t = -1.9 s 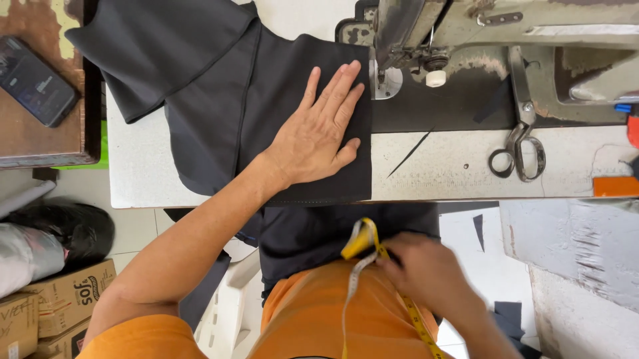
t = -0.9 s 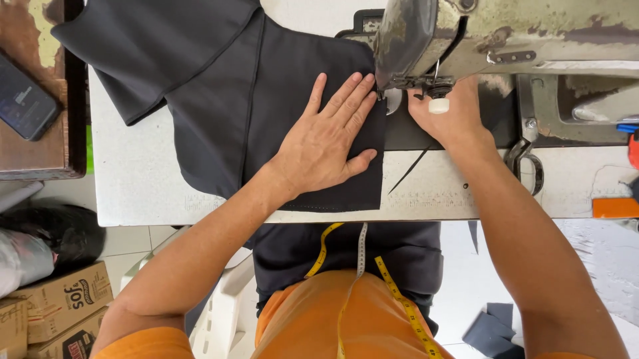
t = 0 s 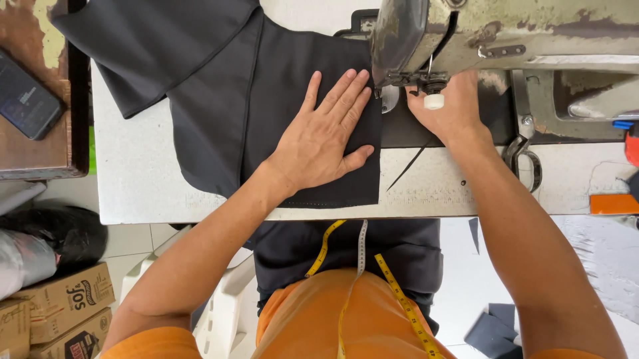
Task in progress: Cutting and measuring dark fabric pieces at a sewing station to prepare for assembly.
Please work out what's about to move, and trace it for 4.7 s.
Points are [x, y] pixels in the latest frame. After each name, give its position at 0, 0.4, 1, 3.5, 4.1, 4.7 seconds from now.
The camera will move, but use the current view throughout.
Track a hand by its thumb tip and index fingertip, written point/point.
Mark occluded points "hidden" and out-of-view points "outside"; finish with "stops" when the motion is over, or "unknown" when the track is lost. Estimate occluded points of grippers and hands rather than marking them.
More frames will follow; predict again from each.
large dark fabric garment piece: [255, 112] [254, 112] [252, 104] [228, 46] [189, 122] [188, 128]
metal tailor scissors: [524, 138] [524, 138] [524, 138] [524, 138] [393, 224] [352, 204]
left hand: [375, 149]/[369, 89] [377, 148]/[369, 87] [375, 148]/[368, 87] [341, 71]/[333, 18] [302, 124]/[279, 74] [304, 134]/[280, 85]
right hand: [417, 85]/[423, 73] [412, 93]/[433, 87] [454, 111]/[456, 98] unknown

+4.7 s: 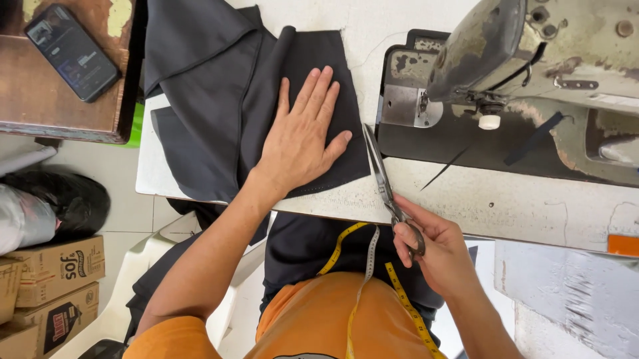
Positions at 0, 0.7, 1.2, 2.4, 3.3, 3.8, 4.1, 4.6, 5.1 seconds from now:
large dark fabric garment piece: [245, 110] [243, 161] [270, 114] [291, 135] [326, 158] [324, 168] [323, 168] [316, 144] [323, 142]
metal tailor scissors: [392, 204] [387, 197] [547, 173] [552, 162] stops
left hand: [352, 133]/[337, 83] [343, 180]/[321, 133] [347, 40]/[340, 7] [375, 49]/[349, 10] [361, 93]/[345, 43] [362, 110]/[339, 54] [358, 142]/[378, 133] [366, 136]/[378, 128] [373, 105]/[374, 117]
right hand: [399, 228]/[394, 194] [384, 219]/[391, 180] [512, 206]/[531, 185] [208, 198]/[164, 164] [340, 248]/[353, 228] [418, 265]/[421, 247] [402, 243]/[399, 239] [405, 229]/[407, 234] [423, 216]/[422, 217]

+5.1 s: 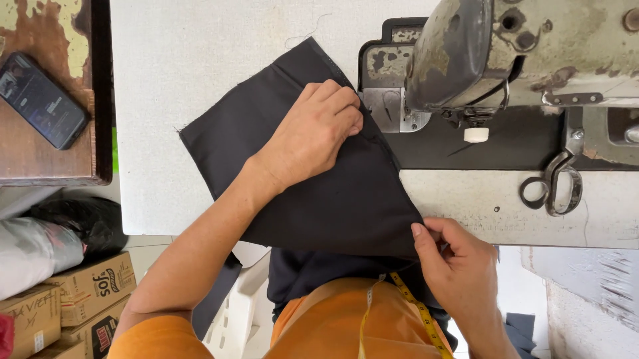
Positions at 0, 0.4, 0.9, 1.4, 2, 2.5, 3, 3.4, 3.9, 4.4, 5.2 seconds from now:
large dark fabric garment piece: [300, 165] [304, 165] [303, 157] [307, 162] [293, 176] [262, 186] [255, 186] [255, 189] [245, 178] [245, 176] [250, 186]
metal tailor scissors: [566, 155] [566, 155] [566, 155] [566, 155] [566, 155] [507, 262] [399, 253] [413, 249] [415, 247] [401, 236] [372, 230]
left hand: [349, 117]/[351, 130] [356, 117]/[357, 124] [391, 173]/[365, 135] [373, 165]/[381, 159] [361, 197]/[361, 154] [346, 183]/[326, 140] [346, 205]/[327, 157] [345, 214]/[329, 162] [339, 223]/[332, 167] [341, 222]/[326, 163] [350, 225]/[323, 163]
right hand: [418, 232]/[419, 231] [419, 231]/[418, 229] [333, 216]/[331, 210] [342, 280]/[333, 258] [440, 249]/[434, 228] [529, 285]/[516, 245] [401, 290]/[410, 242] [430, 300]/[426, 253] [438, 298]/[427, 249] [418, 287]/[411, 237] [371, 276]/[378, 230]

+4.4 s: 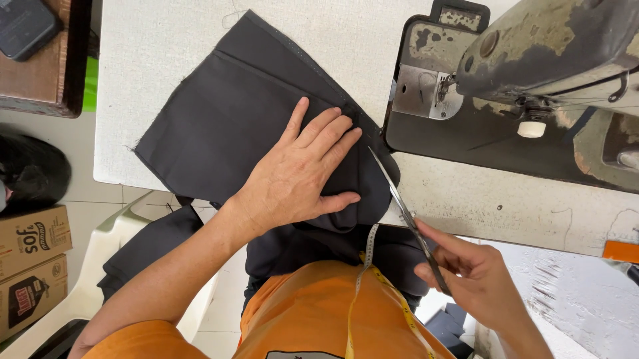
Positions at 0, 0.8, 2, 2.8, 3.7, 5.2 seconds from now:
large dark fabric garment piece: [265, 130] [268, 143] [307, 151] [264, 145] [263, 153] [273, 169]
metal tailor scissors: [409, 219] [386, 209] [514, 153] stops
red tailor's chalk: outside outside outside [619, 183] [381, 139] hidden
small dark fabric panel: outside outside outside [592, 215] [633, 205] [633, 205]
left hand: [362, 196]/[357, 131] [368, 200]/[354, 131] [369, 197]/[365, 137] [362, 211]/[361, 158] [361, 212]/[355, 152] [275, 117]/[213, 60]
right hand: [419, 269]/[418, 221] [382, 254]/[391, 209] [637, 238]/outside [622, 192]/[631, 186] [393, 147]/[391, 140] [343, 209]/[370, 183]

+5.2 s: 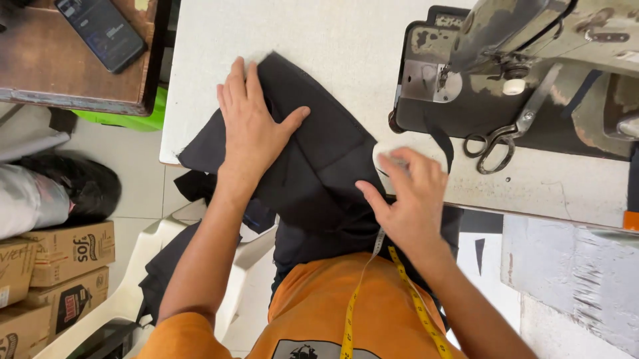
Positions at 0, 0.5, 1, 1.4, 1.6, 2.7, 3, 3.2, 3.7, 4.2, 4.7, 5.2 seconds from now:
large dark fabric garment piece: [300, 155] [305, 97] [186, 50] [292, 61] [285, 71] [311, 68] [309, 69] [318, 67] [320, 66] [324, 59] [322, 59] [319, 64]
left hand: [301, 110]/[254, 65] [166, 1]/[154, 7] [216, 28]/outside [248, 114]/[254, 117] [254, 85]/[245, 94] [403, 126]/[409, 88] [400, 115]/[395, 106] [410, 111]/[401, 109] [412, 111]/[403, 104] [411, 100]/[405, 100] [407, 97]/[401, 101] [394, 112]/[399, 88]
right hand: [360, 182]/[382, 159] [387, 96]/[384, 75] unknown

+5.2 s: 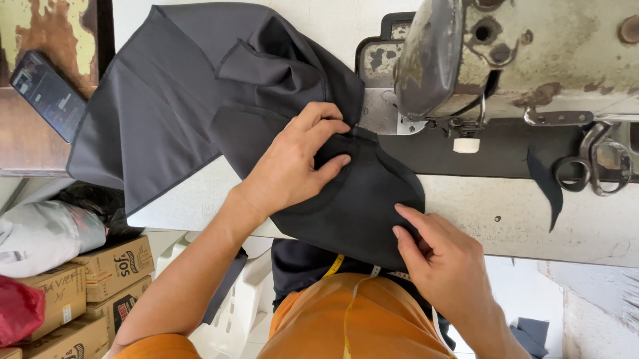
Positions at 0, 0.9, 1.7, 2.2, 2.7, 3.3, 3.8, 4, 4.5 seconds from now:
left hand: [347, 157]/[348, 131] [352, 134]/[347, 129] [355, 131]/[348, 130] [359, 177]/[366, 145] [360, 185]/[369, 153] [370, 173]/[382, 137] [381, 162]/[395, 126] [379, 166]/[394, 128] [375, 164]/[395, 128]
right hand: [401, 230]/[397, 208] [408, 232]/[403, 209] [364, 193]/[375, 161] [362, 192]/[371, 154] [383, 150]/[386, 131] [409, 124]/[411, 123] [460, 107]/[462, 96] [462, 105]/[466, 96] outside

